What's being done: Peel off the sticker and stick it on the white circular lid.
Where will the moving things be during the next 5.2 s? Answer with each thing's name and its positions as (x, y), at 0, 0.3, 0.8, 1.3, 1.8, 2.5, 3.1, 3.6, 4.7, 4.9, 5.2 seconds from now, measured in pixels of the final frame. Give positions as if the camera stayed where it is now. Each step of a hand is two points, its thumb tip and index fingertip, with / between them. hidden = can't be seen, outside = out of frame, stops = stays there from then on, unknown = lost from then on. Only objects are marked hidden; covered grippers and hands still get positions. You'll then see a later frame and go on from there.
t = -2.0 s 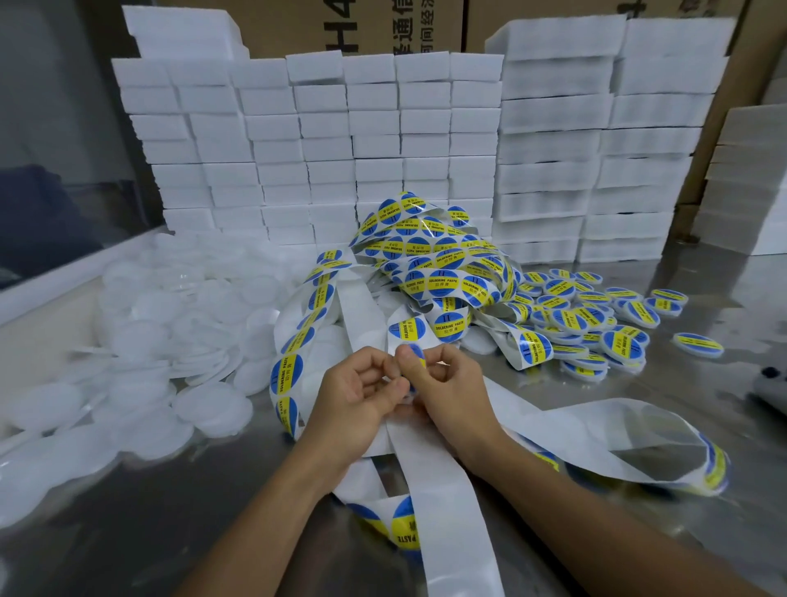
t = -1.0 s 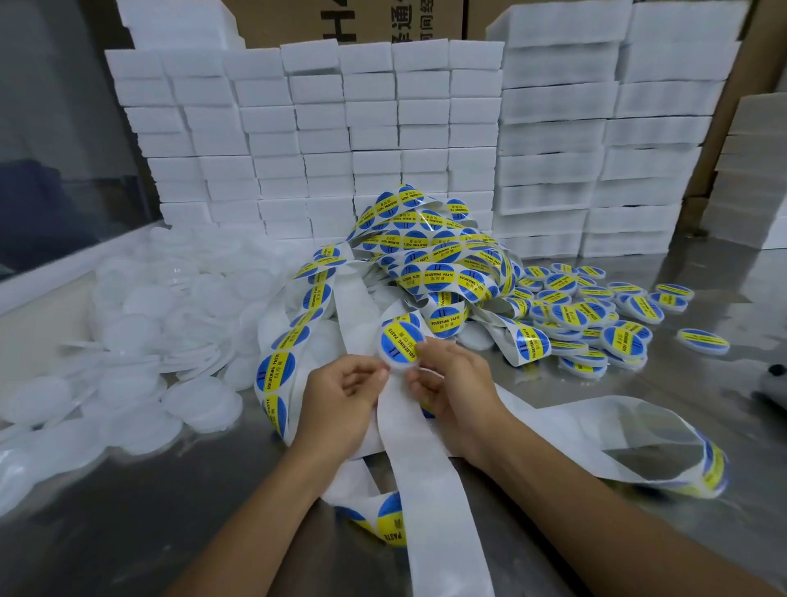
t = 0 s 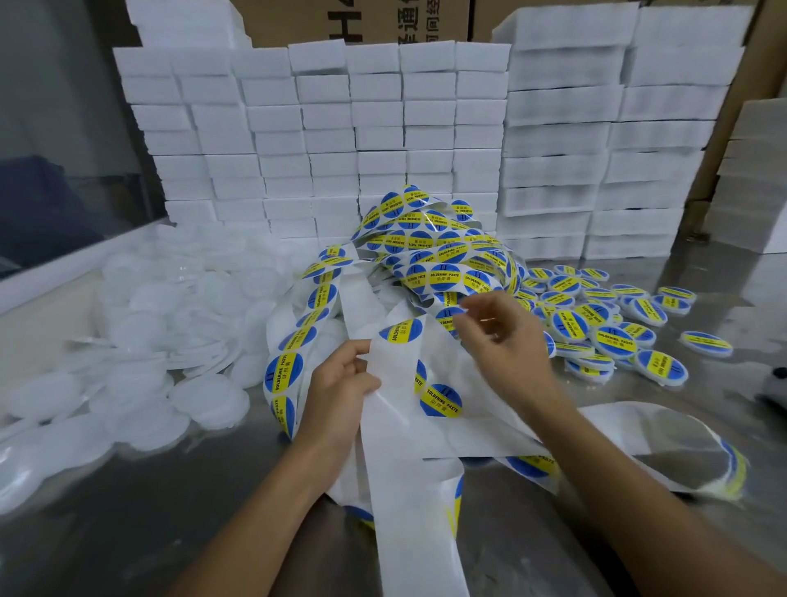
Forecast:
long sticker backing strip: (393, 431) (397, 433) (397, 433) (414, 438) (420, 451) stops
blue and yellow round sticker: (401, 331) (396, 337) (407, 326) (405, 327) (386, 354) (402, 343) (409, 344) (404, 343) (397, 333) (395, 334) (386, 341)
white round lid: (203, 395) (203, 395) (203, 395) (203, 395) (203, 395) (203, 395) (204, 401) hidden (356, 347) (363, 348) (373, 356)
left hand: (375, 383)/(395, 355) (384, 370)/(404, 351) (391, 365)/(403, 347) (398, 370)/(382, 376) (363, 345)/(373, 355) (308, 328)/(314, 309) (240, 374)/(216, 369) (238, 340)/(236, 349) (344, 347)/(337, 334) (346, 346)/(343, 338) (353, 350)/(349, 342)
right hand: (458, 316)/(460, 307) (397, 361)/(396, 329) (419, 326)/(427, 329) (423, 332)/(419, 325) (402, 358)/(400, 358) (413, 353)/(417, 357) (421, 351)/(421, 355) (415, 352)/(418, 353) (402, 362)/(408, 344) (399, 363)/(405, 343) (401, 358)/(401, 344)

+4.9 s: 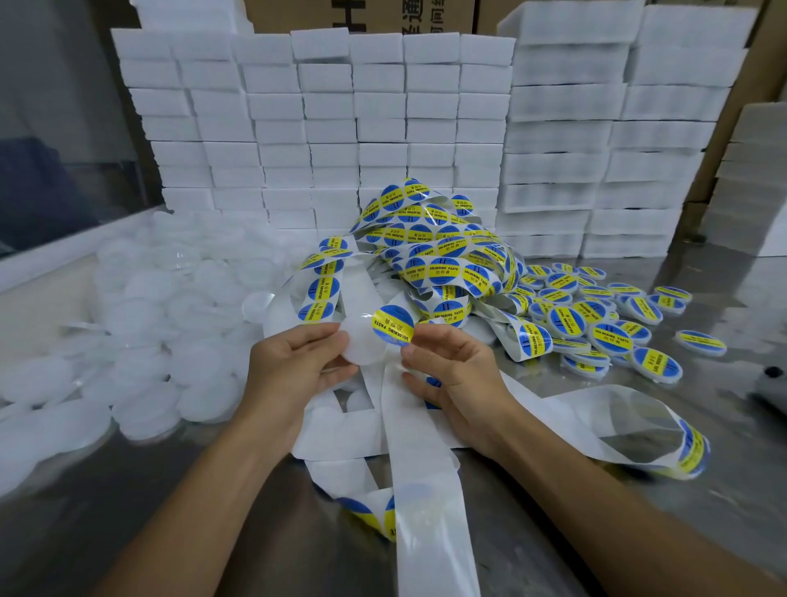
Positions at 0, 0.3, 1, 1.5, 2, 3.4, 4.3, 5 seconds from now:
blue and yellow round sticker: (393, 325) (385, 332) (374, 345) (386, 344) (397, 336) (407, 366) (443, 299) (561, 327)
white round lid: (362, 338) (371, 347) (374, 346) (384, 344) (397, 337) (407, 367) (443, 300) (561, 328)
left hand: (344, 336)/(341, 328) (351, 340)/(347, 332) (357, 341)/(351, 336) (378, 354)/(372, 347) (385, 350)/(388, 335) (397, 370)/(395, 372) (422, 403)/(398, 386) (406, 382)/(395, 370)
right hand: (397, 355)/(403, 334) (399, 349)/(399, 335) (391, 352)/(391, 347) (395, 353)/(395, 339) (388, 349)/(394, 323) (413, 338)/(409, 363) (465, 293)/(455, 319) (538, 302)/(539, 297)

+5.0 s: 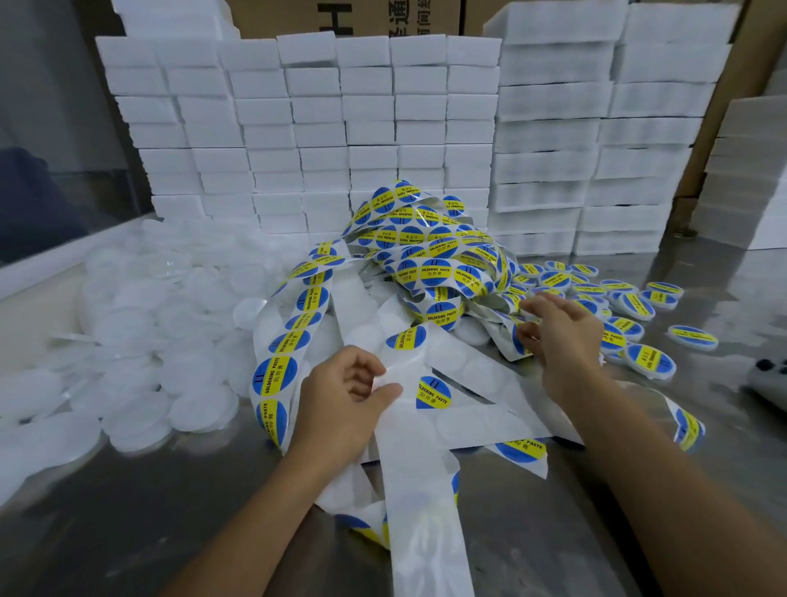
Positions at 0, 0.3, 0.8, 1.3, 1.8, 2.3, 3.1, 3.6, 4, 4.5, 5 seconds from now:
long sticker backing strip: (411, 443) (395, 432) (395, 435) (397, 434) (400, 439) (419, 447) stops
blue and yellow round sticker: (551, 326) (601, 337) stops
white round lid: (551, 327) (601, 338) stops
blue and yellow round sticker: (406, 338) (388, 324) (386, 338) (382, 346) (420, 301) (394, 345) (405, 328) (411, 316) (398, 323) (377, 337) (376, 339)
white round lid: hidden hidden hidden hidden hidden hidden (208, 331) (352, 334) (355, 332) (371, 340) (373, 340)
left hand: (399, 385)/(387, 374) (396, 379)/(387, 336) (370, 346)/(352, 321) (381, 352)/(367, 336) (377, 376)/(386, 371) (277, 329)/(280, 320) (215, 329)/(213, 319) (329, 337)/(324, 310) (341, 342)/(334, 335) (357, 347)/(352, 336) (359, 347)/(354, 336)
right hand: (530, 301)/(531, 296) (409, 329)/(414, 310) (385, 352)/(380, 326) (392, 350)/(388, 353) (438, 310)/(433, 307) (403, 345)/(401, 336) (414, 336)/(415, 331) (421, 324)/(417, 317) (410, 333)/(403, 321) (394, 345)/(387, 333) (393, 347)/(388, 334)

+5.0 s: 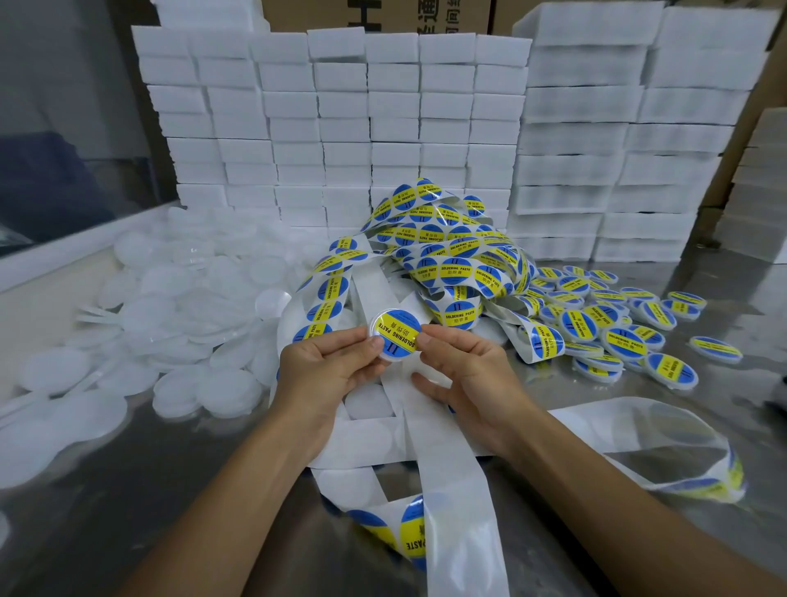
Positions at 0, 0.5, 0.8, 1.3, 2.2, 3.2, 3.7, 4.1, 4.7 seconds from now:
long sticker backing strip: (440, 444) (440, 444) (440, 444) (440, 444) (440, 444) (440, 444) (448, 432) (440, 449) (468, 500)
blue and yellow round sticker: (397, 334) (399, 337) (402, 333) (410, 346) (419, 364) (424, 331) (551, 298) (582, 315) (635, 345)
white round lid: (395, 335) (398, 337) (400, 335) (408, 347) (418, 366) (424, 332) (551, 299) (582, 317) (635, 346)
blue and yellow round sticker: hidden hidden hidden hidden hidden hidden hidden (439, 392) (463, 469)
left hand: (381, 341)/(376, 330) (382, 343)/(374, 330) (387, 344)/(379, 329) (408, 362)/(397, 357) (397, 355)/(406, 348) (411, 360)/(405, 359) (413, 379)/(419, 371) (440, 366)/(425, 362) (483, 436)/(477, 384)
right hand: (415, 343)/(410, 330) (411, 344)/(411, 337) (414, 335)/(434, 340) (415, 340)/(413, 345) (419, 327)/(417, 381) (427, 337)/(413, 353) (554, 309)/(564, 300) (553, 315)/(551, 304) (512, 327)/(503, 317)

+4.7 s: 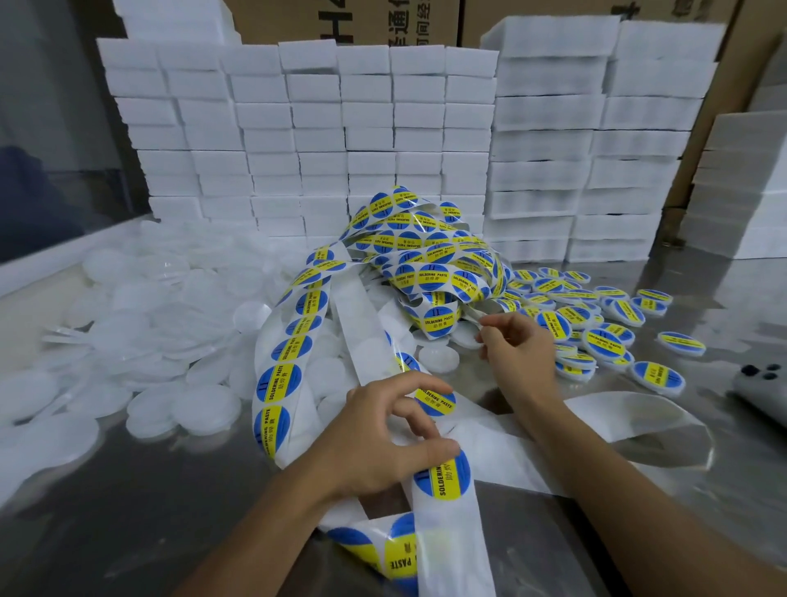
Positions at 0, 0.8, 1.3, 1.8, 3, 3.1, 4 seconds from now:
long sticker backing strip: (445, 505) (384, 427) (377, 430) (385, 439) (382, 447) stops
blue and yellow round sticker: (443, 474) (382, 344) (369, 336) (397, 329) (378, 355) (377, 356) (391, 339)
left hand: (461, 440)/(454, 389) (386, 357)/(372, 331) (371, 346)/(366, 370) (373, 363)/(378, 349) (353, 350)/(357, 352) (355, 350)/(360, 355) (239, 386)/(222, 378)
right hand: (489, 330)/(479, 321) (409, 343)/(411, 324) (395, 347)/(393, 332) (413, 333)/(408, 336) (390, 356)/(390, 344) (389, 354)/(387, 348) (405, 349)/(400, 344)

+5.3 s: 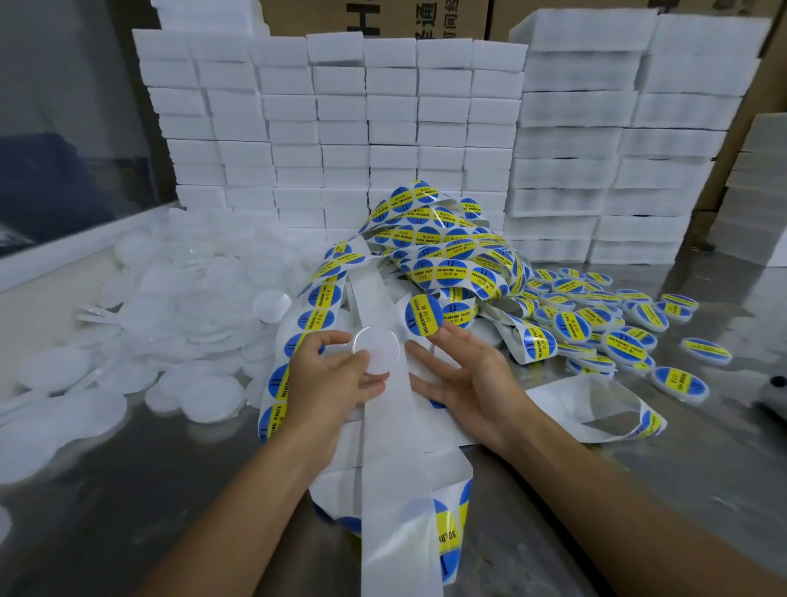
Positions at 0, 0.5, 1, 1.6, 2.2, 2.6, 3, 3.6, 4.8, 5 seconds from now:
long sticker backing strip: (393, 439) (393, 439) (393, 439) (393, 439) (393, 439) (393, 439) (393, 439) (393, 439) (368, 450) (368, 451)
blue and yellow round sticker: (423, 315) (395, 335) (387, 341) (402, 343) (419, 346) (415, 349) (405, 347) (402, 370) (629, 348) (629, 348)
white round lid: (376, 350) (388, 347) (387, 344) (399, 344) (417, 349) (413, 351) (405, 349) (402, 371) (629, 349) (629, 349)
left hand: (362, 352)/(351, 336) (376, 348)/(366, 342) (376, 346)/(364, 344) (396, 355)/(388, 352) (406, 378)/(409, 375) (399, 378)/(403, 374) (381, 355)/(388, 354) (386, 346)/(390, 348) (379, 376)/(375, 347) (382, 373)/(379, 348)
right hand: (429, 336)/(426, 325) (418, 342)/(402, 342) (413, 346)/(400, 346) (406, 350)/(399, 345) (408, 338)/(421, 346) (404, 340)/(418, 344) (392, 360)/(407, 334) (405, 346)/(408, 355) (557, 322)/(594, 302) (539, 310)/(544, 293)

